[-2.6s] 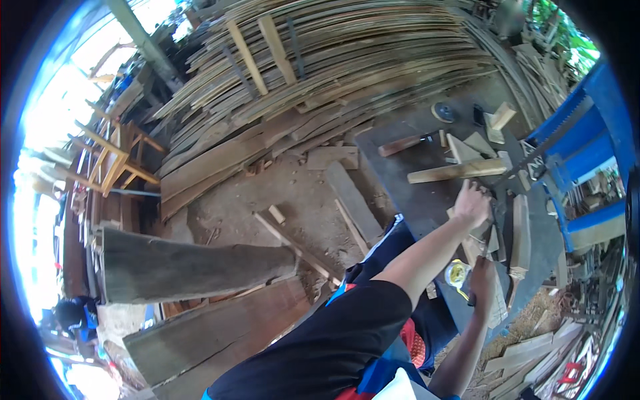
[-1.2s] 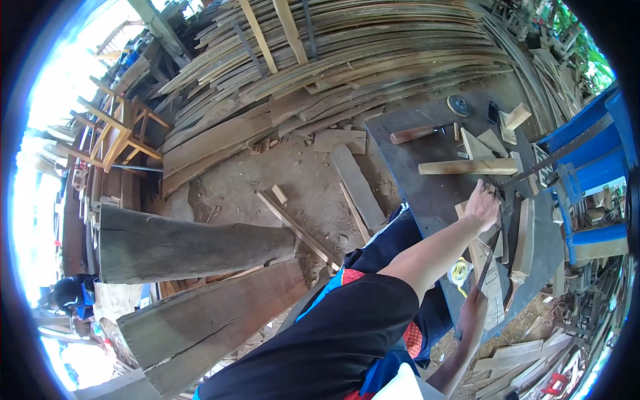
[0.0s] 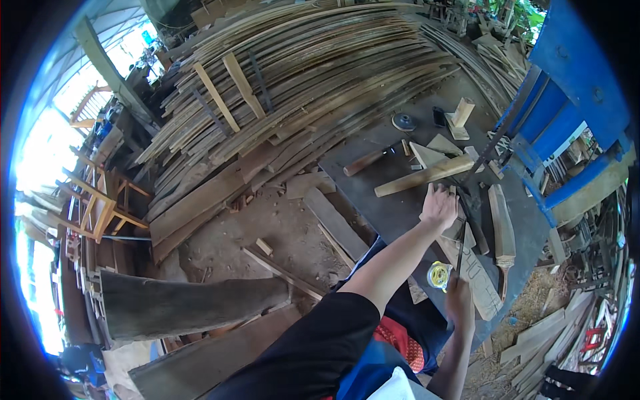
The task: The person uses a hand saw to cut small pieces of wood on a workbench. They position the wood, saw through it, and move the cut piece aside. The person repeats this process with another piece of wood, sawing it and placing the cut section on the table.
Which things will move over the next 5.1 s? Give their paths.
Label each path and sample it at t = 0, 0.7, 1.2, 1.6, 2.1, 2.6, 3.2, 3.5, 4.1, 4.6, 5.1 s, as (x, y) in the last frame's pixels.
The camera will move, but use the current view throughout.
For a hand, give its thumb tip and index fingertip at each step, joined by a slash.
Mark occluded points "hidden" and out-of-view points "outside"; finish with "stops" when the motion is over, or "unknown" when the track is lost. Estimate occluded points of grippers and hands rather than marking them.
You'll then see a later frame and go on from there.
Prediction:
long metal file with dark handle: (461, 250) (464, 245) (462, 250) (465, 251) (463, 247) (475, 243) (463, 256) (459, 247) (459, 262) stops
left hand: (457, 200)/(449, 201) (461, 199)/(455, 194) (459, 198)/(453, 193) (449, 195)/(437, 190) (441, 190)/(420, 184) (456, 194)/(443, 190) (459, 199)/(451, 192) (452, 200)/(446, 195) (454, 201)/(449, 200) (452, 205)/(446, 205) (452, 199)/(447, 198)
right hand: (455, 276)/(454, 287) (458, 261)/(455, 277) (457, 266)/(455, 278) (463, 278)/(461, 279) (464, 272)/(463, 281) (475, 262)/(473, 271) (462, 279)/(459, 287) (455, 267)/(452, 275) (455, 285)/(452, 292) (452, 287)/(449, 296) (452, 288)/(453, 290)

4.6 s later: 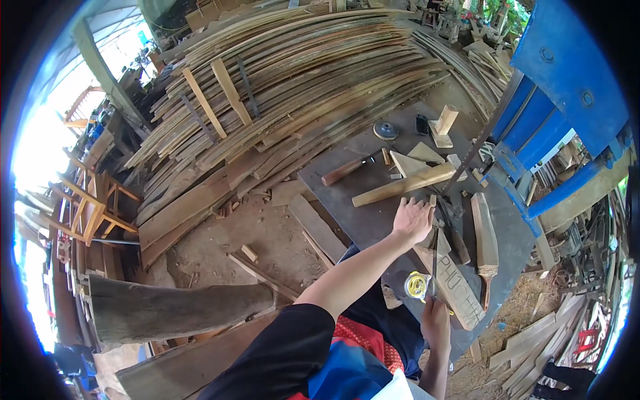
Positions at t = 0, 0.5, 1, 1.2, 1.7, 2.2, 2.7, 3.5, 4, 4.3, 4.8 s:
long metal file with dark handle: (435, 268) (435, 267) (439, 261) (437, 251) (437, 259) (433, 255) (440, 250) (438, 254) (435, 249) (439, 241) (440, 246)
left hand: (431, 211)/(425, 210) (432, 205)/(427, 204) (431, 206)/(428, 203) (433, 204)/(429, 201) (434, 201)/(432, 196) (439, 205)/(434, 202) (438, 215)/(426, 197) stops
right hand: (431, 294)/(429, 302) (431, 294)/(433, 296) (435, 285)/(435, 291) (429, 274)/(431, 282) (431, 289)/(431, 295) (419, 278)/(418, 288) (437, 267)/(436, 279) (434, 273)/(431, 285) (427, 278)/(425, 289) (433, 265)/(431, 278) (436, 268)/(434, 280)

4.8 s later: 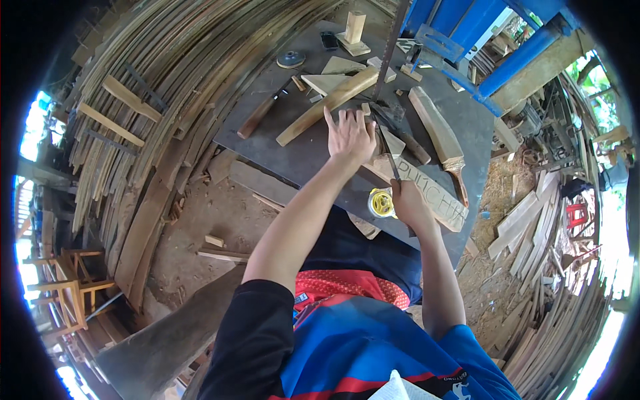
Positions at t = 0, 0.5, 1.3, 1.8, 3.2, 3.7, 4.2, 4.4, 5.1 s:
long metal file with dark handle: (390, 157) (391, 165) (393, 196) (421, 183) (392, 160) (391, 157) (391, 175) (389, 158) (392, 158)
left hand: (373, 122)/(359, 114) (374, 123)/(360, 112) (366, 115)/(352, 110) (400, 121)/(399, 119) (355, 150)/(337, 123) (357, 131)/(344, 120) (364, 131)/(350, 123) (365, 129)/(351, 121) (363, 123)/(349, 113)
right hand: (395, 181)/(398, 195) (397, 201)/(399, 208) (401, 243)/(413, 251) (418, 233)/(429, 236) (409, 214)/(414, 213) (399, 204)/(406, 206) (400, 229)/(410, 219) (397, 205)/(403, 197) (393, 208)/(398, 203)

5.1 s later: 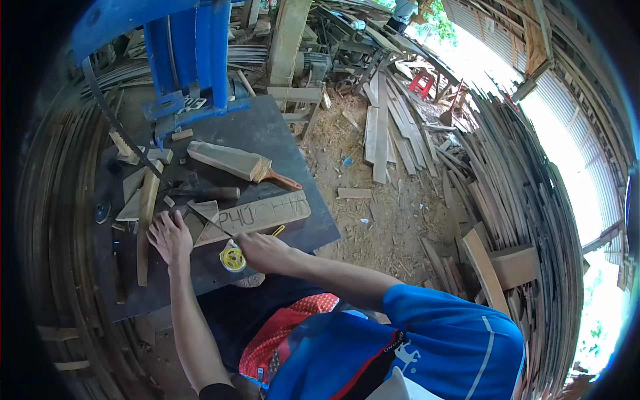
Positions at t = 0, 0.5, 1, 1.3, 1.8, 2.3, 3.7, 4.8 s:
long metal file with dark handle: (212, 220) (205, 219) (207, 217) (214, 226) (232, 255) (230, 223) (213, 221) (213, 216)
left hand: (176, 214)/(163, 215) (177, 215)/(167, 216) (181, 211)/(172, 214) (180, 209)/(170, 211) (165, 215)/(154, 218) (190, 229)/(178, 214) (187, 206)/(180, 209) (189, 191)/(182, 202)
right hand: (247, 251)/(248, 244) (233, 248)/(231, 237) (233, 240)/(235, 232) (247, 257)/(252, 251) (272, 272)/(283, 270) (266, 252)/(275, 251) (243, 244)/(253, 242) (236, 234)/(250, 238)

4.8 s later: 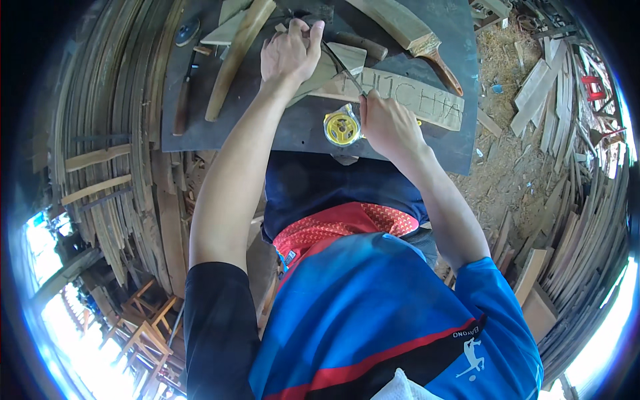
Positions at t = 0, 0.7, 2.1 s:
left hand: (319, 25)/(303, 34) (336, 86)/(304, 29) (336, 86)/(306, 30)
right hand: (362, 100)/(376, 111) (365, 103)/(374, 110) (352, 100)/(360, 98)

